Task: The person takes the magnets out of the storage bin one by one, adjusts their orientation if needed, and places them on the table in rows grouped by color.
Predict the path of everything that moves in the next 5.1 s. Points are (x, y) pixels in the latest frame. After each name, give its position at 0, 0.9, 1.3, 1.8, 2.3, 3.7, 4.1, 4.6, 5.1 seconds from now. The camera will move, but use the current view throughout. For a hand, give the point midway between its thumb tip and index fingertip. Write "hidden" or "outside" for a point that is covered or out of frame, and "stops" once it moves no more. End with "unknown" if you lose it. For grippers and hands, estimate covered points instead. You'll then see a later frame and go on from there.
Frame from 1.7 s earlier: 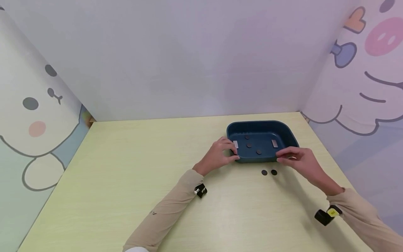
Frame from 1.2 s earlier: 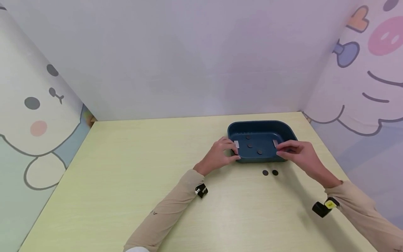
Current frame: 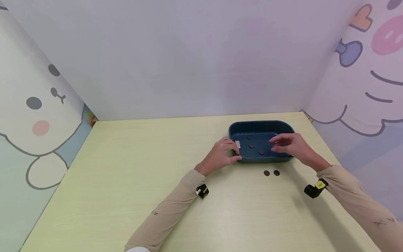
dark round magnet: (261, 153) (261, 153) (261, 153) (261, 153) (262, 152) (263, 151) (265, 149) (268, 148) (271, 148)
right hand: (274, 146) (270, 147) (266, 149) (264, 151) (264, 152) (265, 150) (268, 149) (270, 149) (273, 150)

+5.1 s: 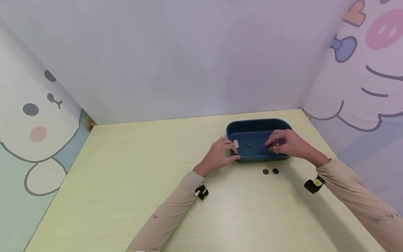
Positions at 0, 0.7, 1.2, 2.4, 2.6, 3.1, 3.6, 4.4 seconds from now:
dark round magnet: (268, 147) (276, 150) (281, 155) (290, 163) (290, 164) (290, 168) (289, 170) (286, 171)
right hand: (270, 148) (278, 152) (283, 158) (291, 167) (291, 168) (291, 171) (290, 173) (288, 174)

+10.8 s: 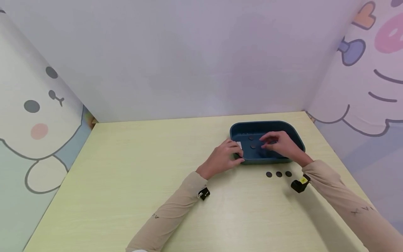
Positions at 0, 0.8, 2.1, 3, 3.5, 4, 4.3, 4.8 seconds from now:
dark round magnet: (253, 147) (253, 147) (253, 146) (255, 146) (259, 146) (264, 146) (267, 147) (273, 148)
right hand: (264, 144) (259, 144) (254, 147) (257, 146) (261, 146) (265, 146) (268, 148) (274, 150)

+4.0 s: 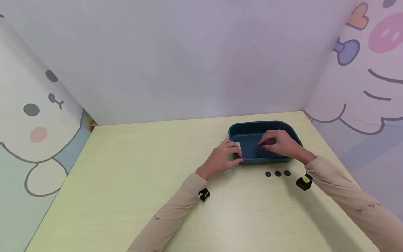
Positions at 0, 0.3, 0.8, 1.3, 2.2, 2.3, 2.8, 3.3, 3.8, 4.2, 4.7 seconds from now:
dark round magnet: (261, 146) (264, 147) (270, 148) (275, 149) (283, 152) (284, 152) (291, 155) (295, 159) (298, 164) (300, 168) (299, 171)
right hand: (263, 146) (266, 148) (272, 149) (277, 150) (286, 155) (287, 155) (293, 159) (297, 162) (301, 167) (302, 170) (301, 173)

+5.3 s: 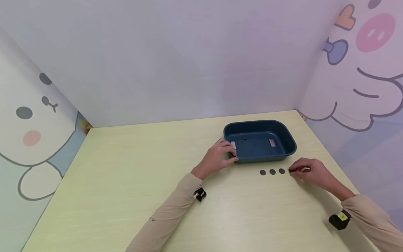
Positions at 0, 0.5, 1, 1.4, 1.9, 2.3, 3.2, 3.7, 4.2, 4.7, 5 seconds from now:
right hand: (295, 173) (294, 173) (295, 171) (298, 163) (298, 156) (292, 148) (272, 136) (263, 134) (256, 135) (252, 136) (249, 137)

